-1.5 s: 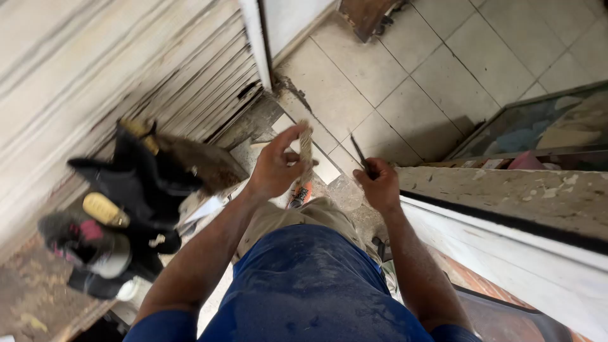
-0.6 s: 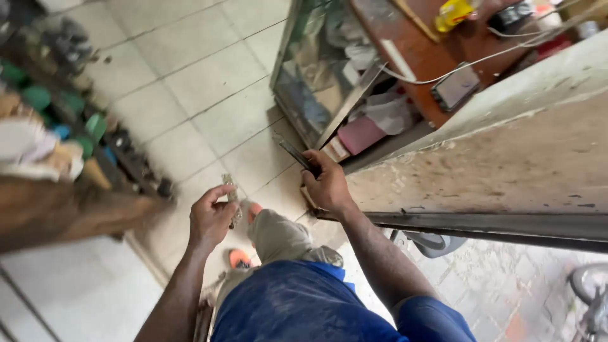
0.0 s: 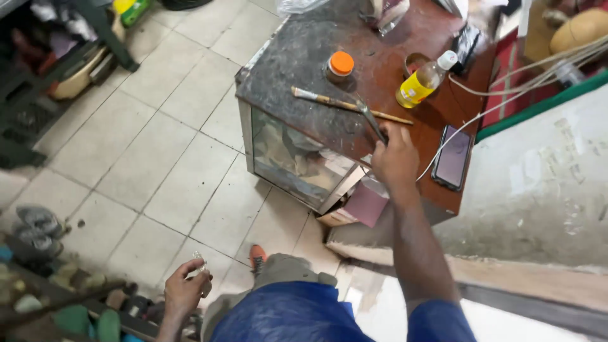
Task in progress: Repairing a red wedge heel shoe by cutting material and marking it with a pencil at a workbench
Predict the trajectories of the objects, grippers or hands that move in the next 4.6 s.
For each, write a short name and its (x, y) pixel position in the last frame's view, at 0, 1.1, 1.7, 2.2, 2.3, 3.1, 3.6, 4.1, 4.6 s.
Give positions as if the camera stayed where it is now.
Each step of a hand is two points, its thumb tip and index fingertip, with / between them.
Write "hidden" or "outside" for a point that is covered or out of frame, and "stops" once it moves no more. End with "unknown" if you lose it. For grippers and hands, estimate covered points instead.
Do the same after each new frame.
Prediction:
patterned beige strap: (200, 267) (116, 26) outside outside outside outside outside outside outside
thin dark knife: (372, 123) hidden hidden hidden hidden outside hidden hidden hidden
left hand: (204, 273)/(203, 264) (118, 29)/(120, 25) outside outside outside outside outside outside outside
right hand: (380, 145)/(381, 127) outside outside outside outside outside outside outside outside

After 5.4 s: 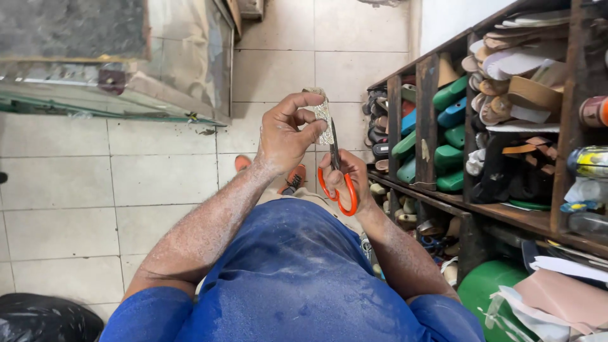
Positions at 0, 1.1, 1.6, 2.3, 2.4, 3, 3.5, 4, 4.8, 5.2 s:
patterned beige strap: (322, 117) outside outside outside outside outside outside outside outside outside
orange-handled scissors: (336, 166) outside outside outside outside outside outside outside outside outside
left hand: (323, 122)/(317, 98) outside outside outside outside outside outside outside outside outside
right hand: (330, 174)/(322, 165) outside outside outside outside outside outside outside outside outside

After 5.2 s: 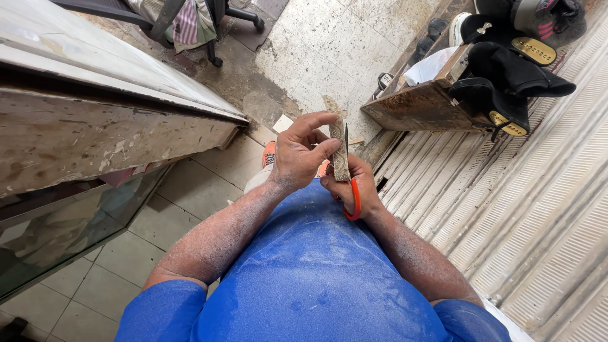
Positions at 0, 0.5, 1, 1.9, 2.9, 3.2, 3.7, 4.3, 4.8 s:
patterned beige strap: (338, 143) (339, 142) (334, 144) (333, 153) (333, 157) (334, 157) (335, 157) (339, 146) (341, 137)
orange-handled scissors: (349, 173) (349, 173) (348, 171) (345, 172) (345, 172) (345, 173) (346, 171) (379, 137) (375, 146)
left hand: (337, 139)/(331, 116) (341, 144)/(334, 115) (333, 133)/(328, 112) (332, 134)/(327, 118) (331, 136)/(327, 122) (333, 137)/(328, 121) (333, 135)/(329, 121) (331, 137)/(327, 104) (340, 130)/(337, 123)
right hand: (319, 179)/(328, 173) (323, 172)/(331, 170) (317, 179)/(327, 173) (316, 176)/(327, 172) (317, 176)/(326, 172) (318, 172)/(327, 169) (315, 167)/(323, 163) (344, 143)/(361, 130) (344, 145)/(359, 139)

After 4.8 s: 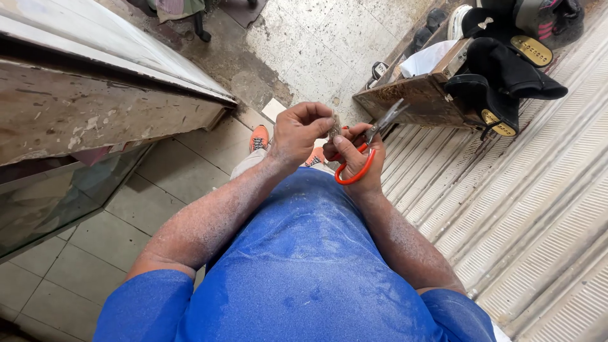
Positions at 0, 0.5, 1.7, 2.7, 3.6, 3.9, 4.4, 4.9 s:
patterned beige strap: (334, 128) (333, 107) (330, 103) (327, 111) (322, 119) stops
orange-handled scissors: (369, 140) (344, 154) (342, 153) (340, 157) (334, 158) stops
left hand: (334, 120)/(330, 113) (336, 111)/(331, 93) (331, 112)/(329, 88) (331, 116)/(325, 88) (324, 115)/(320, 94) stops
right hand: (337, 136)/(352, 130) (329, 154)/(324, 151) (329, 151)/(323, 158) (322, 156)/(319, 157) (308, 167)/(317, 157) (308, 167)/(317, 160) (311, 161)/(321, 165) (309, 169)/(318, 159)

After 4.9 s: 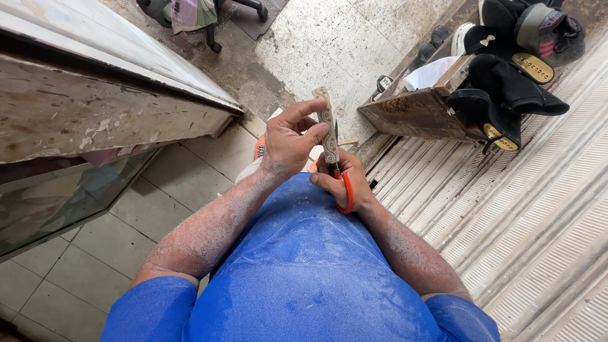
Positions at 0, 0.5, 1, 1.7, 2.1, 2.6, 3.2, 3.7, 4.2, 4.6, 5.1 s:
patterned beige strap: (328, 128) (329, 131) (327, 130) (323, 132) (324, 139) (328, 139) (328, 139) (336, 145) (326, 145) (331, 148) (333, 149)
orange-handled scissors: (338, 168) (340, 167) (338, 168) (360, 151) (364, 146) (343, 174) (341, 176) (345, 170) (337, 169) (341, 167) (343, 169)
right hand: (311, 175)/(319, 166) (315, 164)/(322, 171) (308, 169)/(319, 171) (338, 155)/(341, 144) (347, 139)/(346, 139) (312, 177)/(319, 169) (312, 170)/(323, 169) (315, 169)/(323, 164) (311, 163)/(319, 165) (311, 165)/(319, 161) (313, 168)/(322, 161)

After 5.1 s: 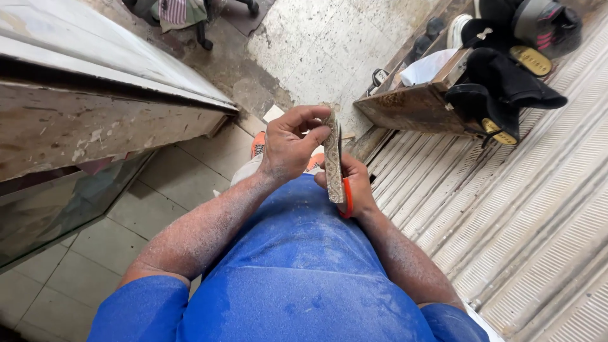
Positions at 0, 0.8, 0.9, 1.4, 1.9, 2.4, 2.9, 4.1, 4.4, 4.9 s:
patterned beige strap: (333, 155) (337, 150) (337, 152) (335, 163) (332, 160) (332, 141) (326, 122) (333, 128) (329, 133) (326, 151)
orange-handled scissors: (343, 173) (346, 169) (346, 171) (344, 167) (343, 163) (347, 145) (375, 138) (379, 136) (378, 136) (347, 167)
left hand: (329, 127)/(326, 109) (334, 123)/(329, 102) (335, 124)/(330, 104) (334, 132)/(329, 114) (329, 130)/(327, 116) (332, 128)/(323, 112) (327, 125)/(324, 124) (332, 135)/(335, 139) (328, 122)/(326, 117) (334, 122)/(331, 109)
right hand: (312, 173)/(322, 166) (313, 166)/(321, 165) (312, 169)/(321, 167) (315, 173)/(322, 164) (314, 167)/(325, 160) (323, 138)/(330, 143) (348, 136)/(356, 126) (349, 139)/(368, 128) (350, 132)/(368, 118) (322, 173)/(329, 164)

